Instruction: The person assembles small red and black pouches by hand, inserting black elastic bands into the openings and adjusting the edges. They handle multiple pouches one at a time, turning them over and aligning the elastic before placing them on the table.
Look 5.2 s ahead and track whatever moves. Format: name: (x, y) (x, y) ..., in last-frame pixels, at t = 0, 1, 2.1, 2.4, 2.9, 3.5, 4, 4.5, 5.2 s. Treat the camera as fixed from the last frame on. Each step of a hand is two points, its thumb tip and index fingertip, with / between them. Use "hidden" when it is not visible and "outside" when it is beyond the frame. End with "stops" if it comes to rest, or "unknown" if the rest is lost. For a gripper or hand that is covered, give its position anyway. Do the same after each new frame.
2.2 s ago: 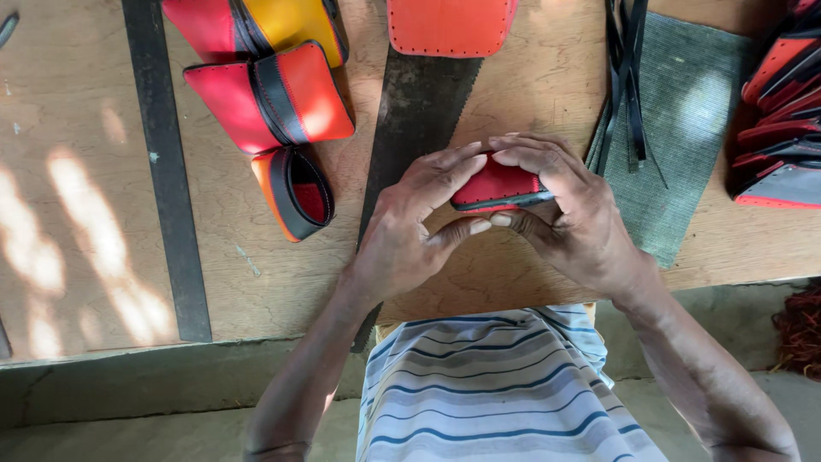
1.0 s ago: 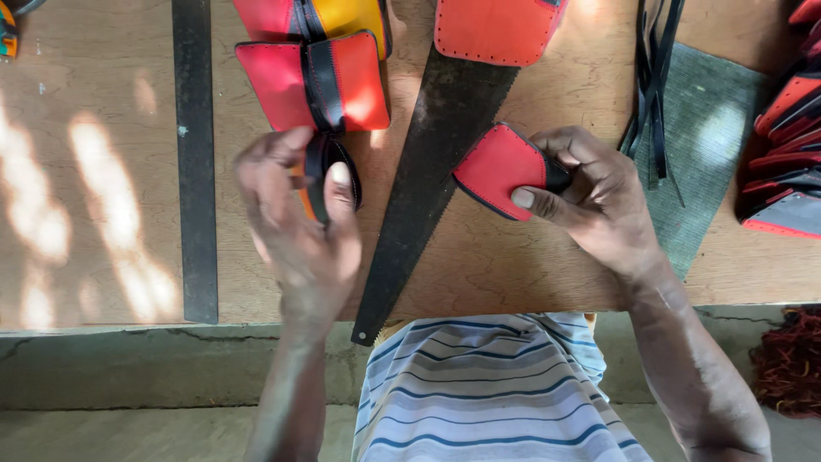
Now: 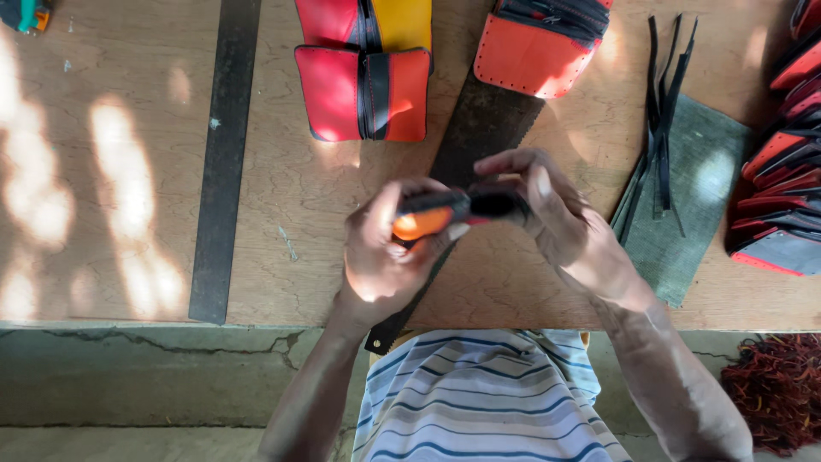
red and black zip pouch: (493, 204) (393, 167) stops
orange and black zip pouch: (427, 214) (338, 160) stops
orange-red perforated pouch: (536, 51) (529, 94) (492, 192) (506, 208) (529, 255) (503, 199) (529, 247) (514, 276) (512, 215)
left hand: (462, 227)/(439, 191) (502, 224)/(496, 181) (516, 215)/(499, 163) (532, 230)/(526, 171) (558, 285)/(555, 247) (513, 213)/(511, 175) (498, 237)/(514, 213) (523, 252)/(505, 259) (541, 237)/(515, 215)
right hand: (533, 180)/(488, 183) (547, 118)/(565, 93) (526, 203)/(538, 180) (554, 201)/(555, 205) (581, 196)/(594, 202) (534, 224)/(538, 192) (537, 234)/(527, 227) (541, 244)/(540, 256) (522, 258)/(531, 227)

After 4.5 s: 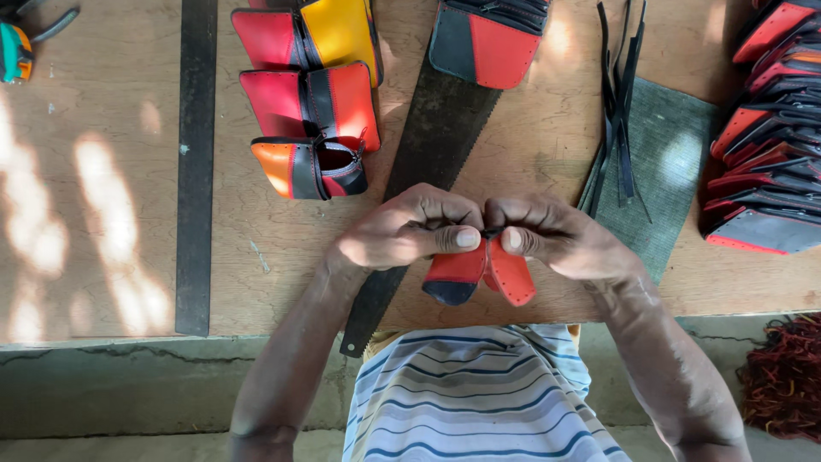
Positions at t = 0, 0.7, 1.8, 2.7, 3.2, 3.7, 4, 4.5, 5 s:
orange-red perforated pouch: (480, 267) (471, 207) (479, 198) (489, 202) (480, 204) (476, 200) (502, 213) (478, 223) (487, 216)
left hand: (483, 242)/(470, 251) (494, 226)/(472, 207) (463, 212)/(468, 178) (485, 204)/(482, 171) (473, 181)/(482, 164) (462, 173)/(483, 164) (493, 202)/(495, 172) (464, 182)/(472, 185) (489, 210)/(482, 180)
right hand: (501, 233)/(506, 245) (487, 248)/(492, 217) (503, 204)/(512, 198) (500, 197)/(505, 191) (484, 207)/(490, 197) (483, 202)/(487, 188) (497, 216)/(515, 208) (485, 207)/(497, 220) (497, 214)/(516, 202)

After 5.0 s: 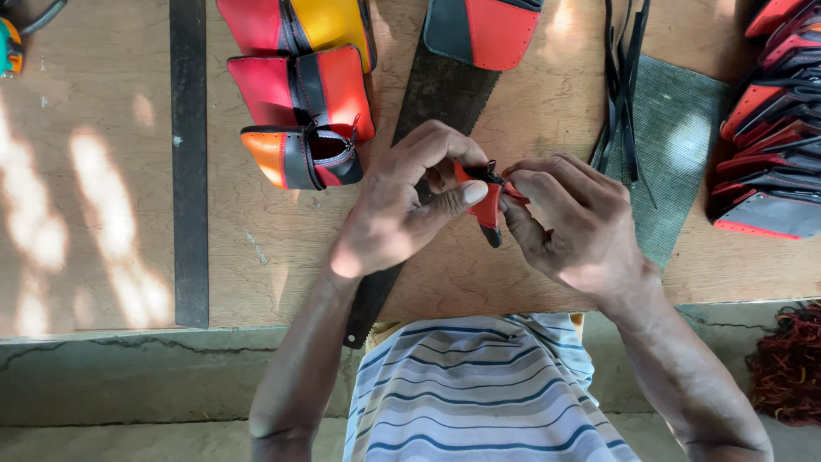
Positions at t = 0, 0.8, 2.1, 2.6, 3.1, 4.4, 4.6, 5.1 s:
orange-red perforated pouch: (488, 200) (481, 192) (499, 209) (499, 215) (504, 220) (503, 224) (508, 229) (506, 231)
left hand: (488, 194)/(481, 162) (471, 192)/(478, 167) (498, 215)/(526, 131) (492, 229)/(510, 150) (499, 216)/(490, 170) (497, 221)/(496, 183) (499, 222)/(503, 198) (496, 220)/(494, 204)
right hand: (498, 198)/(518, 185) (479, 220)/(507, 210) (522, 203)/(517, 186) (524, 187)/(522, 179) (514, 207)/(506, 166) (523, 215)/(520, 185) (521, 220)/(521, 192) (525, 209)/(520, 193)

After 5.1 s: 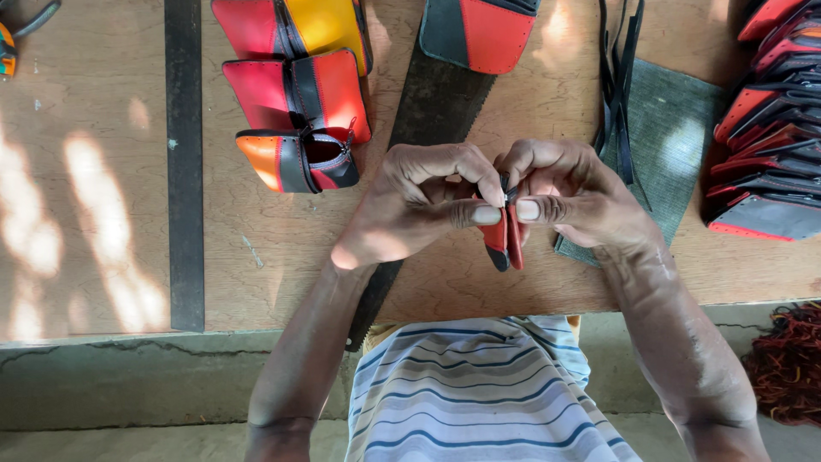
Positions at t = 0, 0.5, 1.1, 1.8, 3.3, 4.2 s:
orange-red perforated pouch: (502, 230) (499, 232) (496, 234) (485, 238) (483, 231) (491, 234)
left hand: (492, 219)/(490, 203) (497, 222)/(493, 207) (497, 223)/(480, 190) (491, 228)/(468, 183) (481, 214)/(490, 192) (491, 228)/(488, 210)
right hand: (520, 209)/(515, 193) (517, 213)/(516, 197) (518, 217)/(518, 202) (507, 211)/(492, 189) (504, 216)/(494, 192) (508, 221)/(504, 201)

